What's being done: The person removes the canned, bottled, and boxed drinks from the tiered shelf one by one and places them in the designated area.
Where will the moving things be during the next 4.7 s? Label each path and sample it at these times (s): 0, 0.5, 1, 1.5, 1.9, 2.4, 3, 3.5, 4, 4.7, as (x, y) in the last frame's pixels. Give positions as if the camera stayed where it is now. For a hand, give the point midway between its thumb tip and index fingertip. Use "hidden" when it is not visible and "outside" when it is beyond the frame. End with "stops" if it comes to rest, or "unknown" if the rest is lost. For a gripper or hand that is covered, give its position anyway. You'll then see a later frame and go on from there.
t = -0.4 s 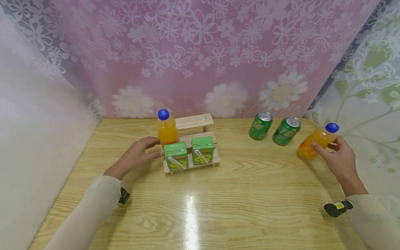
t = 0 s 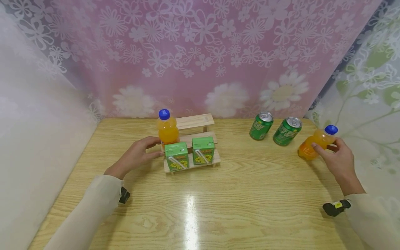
right hand: (320, 141) (321, 140) (323, 139) (330, 130) (333, 120) (318, 111) (286, 109) (267, 110) (255, 112) (241, 115)

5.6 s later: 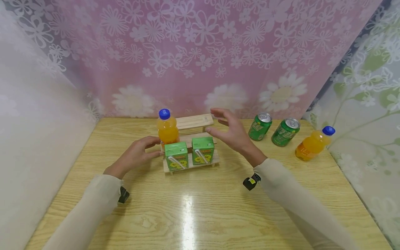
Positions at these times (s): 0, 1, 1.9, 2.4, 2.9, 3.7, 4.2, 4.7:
orange soda bottle with blue cap: (168, 129) (168, 129) (168, 129) (168, 129) (168, 130) (168, 128) (175, 117) (191, 106)
right hand: (213, 119) (188, 125) (178, 127) (172, 130) (170, 132) (171, 130) (178, 120) (194, 108)

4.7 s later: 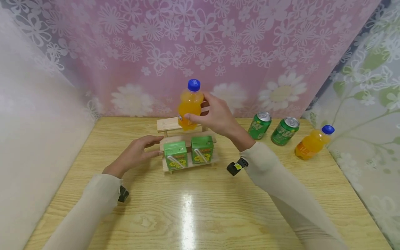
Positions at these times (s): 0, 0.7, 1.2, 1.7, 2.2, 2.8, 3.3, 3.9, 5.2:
orange soda bottle with blue cap: (190, 106) (213, 100) (229, 103) (248, 106) (263, 113) (279, 122) (287, 129) (293, 137) (289, 141)
right hand: (193, 107) (216, 102) (232, 105) (249, 108) (264, 113) (278, 122) (287, 128) (294, 137) (290, 140)

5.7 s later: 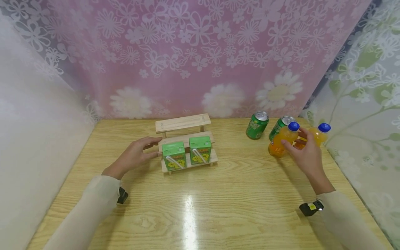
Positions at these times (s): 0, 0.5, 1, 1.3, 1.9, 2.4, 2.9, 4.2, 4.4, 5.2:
green juice box with straw: (200, 150) (200, 150) (200, 150) (200, 150) (200, 150) (200, 150) (200, 150) (216, 145) (222, 144) (242, 141)
right hand: (294, 134) (303, 121) (279, 115) (262, 115) (233, 120) (211, 132) (205, 143) (222, 139) (228, 137) (249, 134)

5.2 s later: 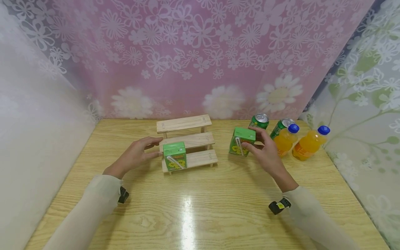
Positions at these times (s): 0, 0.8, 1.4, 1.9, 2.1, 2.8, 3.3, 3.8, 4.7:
green juice box with straw: (242, 142) (254, 139) stops
right hand: (250, 135) (262, 132) (262, 132) (262, 133) (263, 133) (257, 130) (246, 131) (235, 134) (210, 141)

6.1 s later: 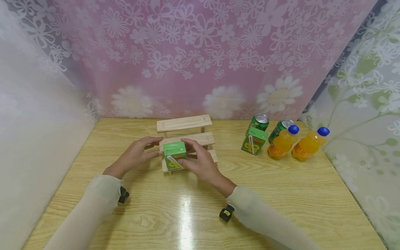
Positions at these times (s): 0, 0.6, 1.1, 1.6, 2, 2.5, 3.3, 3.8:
green juice box with straw: (175, 156) (178, 156) (189, 153) (205, 151) (218, 150) (229, 149) (247, 150) (259, 151)
right hand: (184, 150) (187, 150) (198, 147) (214, 146) (227, 145) (239, 144) (258, 146) (270, 147)

